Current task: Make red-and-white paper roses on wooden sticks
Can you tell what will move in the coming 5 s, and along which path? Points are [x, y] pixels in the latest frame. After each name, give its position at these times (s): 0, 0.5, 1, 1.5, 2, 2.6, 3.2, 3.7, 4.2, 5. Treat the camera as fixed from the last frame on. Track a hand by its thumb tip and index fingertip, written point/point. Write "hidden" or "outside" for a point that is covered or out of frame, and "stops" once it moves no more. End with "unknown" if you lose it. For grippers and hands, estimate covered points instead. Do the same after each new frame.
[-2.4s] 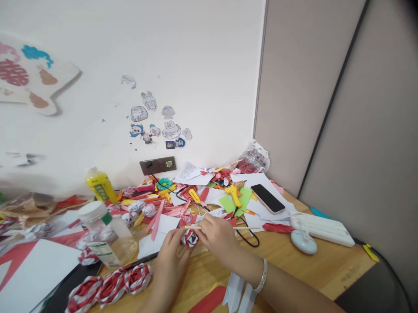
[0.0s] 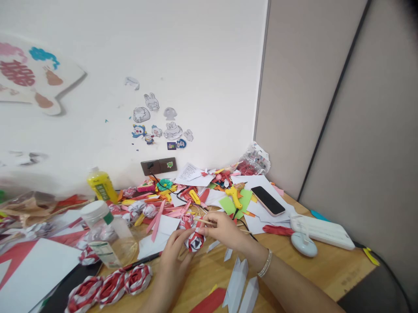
red-and-white paper rose: [195, 241] [195, 242] [191, 239] [191, 240] [191, 240] [190, 239] [193, 236] [185, 229] [188, 236] [193, 237]
left hand: [193, 246]/[196, 232] [194, 246]/[195, 231] [191, 243]/[191, 228] [189, 243]/[191, 229] [189, 245]/[190, 232] [190, 242]/[189, 227] [195, 242]/[191, 223] [189, 235]/[181, 221] [190, 242]/[187, 223] [190, 244]/[184, 219]
right hand: [196, 231]/[201, 231] [198, 238]/[202, 236] [197, 228]/[197, 232] [197, 227]/[198, 233] [197, 229]/[199, 231] [201, 232]/[194, 228] [204, 219]/[200, 215] [201, 225]/[202, 231] [206, 219]/[199, 215] [199, 229]/[202, 234]

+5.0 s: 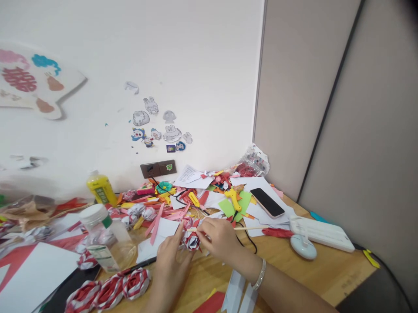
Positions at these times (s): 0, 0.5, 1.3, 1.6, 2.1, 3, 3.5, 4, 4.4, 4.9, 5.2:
red-and-white paper rose: [191, 240] [192, 240] [193, 240] [193, 239] [193, 240] [194, 239] [194, 239] [195, 239] [195, 237] [197, 247] [198, 247]
left hand: [189, 247]/[183, 222] [191, 247]/[185, 223] [191, 247]/[185, 223] [192, 247]/[185, 223] [191, 247]/[186, 222] [192, 247]/[186, 224] [193, 247]/[186, 223] [195, 248]/[186, 224] [193, 237]/[192, 231] [192, 236]/[199, 252] [194, 239]/[200, 254]
right hand: [198, 231]/[201, 237] [200, 233]/[198, 234] [197, 232]/[200, 233] [198, 231]/[198, 230] [198, 229]/[202, 231] [203, 228]/[202, 232] [203, 227]/[203, 232] [202, 228]/[201, 230] [202, 221]/[209, 232] [202, 222]/[212, 231] [202, 223]/[212, 231]

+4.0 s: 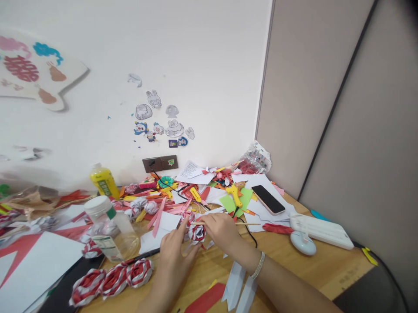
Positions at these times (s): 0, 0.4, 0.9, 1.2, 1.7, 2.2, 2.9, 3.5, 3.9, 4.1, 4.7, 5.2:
red-and-white paper rose: [197, 232] [197, 231] [198, 240] [200, 241] [196, 232] [193, 233] [195, 231] [193, 236] stops
left hand: [197, 241]/[188, 218] [195, 230]/[193, 225] [194, 230]/[201, 245] [196, 232]/[202, 247] [199, 233]/[197, 233] [195, 241]/[192, 223] [194, 239]/[192, 221] [200, 245]/[195, 224] [204, 245]/[200, 226] [199, 245]/[197, 224] [196, 243]/[196, 226] [194, 244]/[196, 227]
right hand: [203, 222]/[202, 224] [204, 216]/[210, 226] [203, 217]/[213, 225] [203, 217]/[214, 225] [202, 220]/[205, 228] [199, 224]/[196, 225] [200, 223]/[197, 224] [198, 225]/[197, 230] [201, 224]/[204, 230] [199, 226]/[203, 231] [199, 226]/[199, 228] [199, 228]/[202, 230]

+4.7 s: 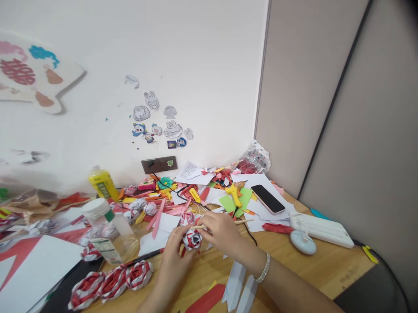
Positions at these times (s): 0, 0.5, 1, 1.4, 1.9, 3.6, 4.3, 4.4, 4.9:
left hand: [195, 244]/[196, 227] [193, 245]/[195, 228] [193, 247]/[197, 228] [193, 247]/[197, 229] [194, 251]/[197, 227] [192, 246]/[196, 227] [187, 248]/[194, 227] stops

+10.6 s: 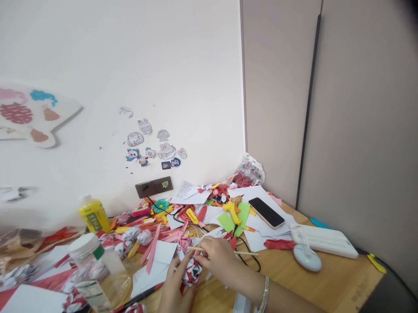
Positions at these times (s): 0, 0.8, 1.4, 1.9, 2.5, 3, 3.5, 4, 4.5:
red-and-white paper rose: [191, 270] [190, 270] [191, 272] [195, 274] [189, 260] [184, 267] [185, 267] [189, 272] [189, 270]
left hand: [190, 281]/[194, 252] [191, 279]/[191, 250] [193, 283]/[194, 251] [199, 290]/[194, 257] [193, 268]/[186, 245] [193, 270]/[184, 254] [192, 270]/[185, 255] [191, 276]/[193, 257] [189, 277]/[193, 256]
right hand: [196, 255]/[201, 255] [195, 255]/[199, 258] [196, 260]/[203, 260] [198, 258]/[206, 254] [199, 246]/[204, 247] [194, 259]/[194, 257] [198, 258]/[198, 261] stops

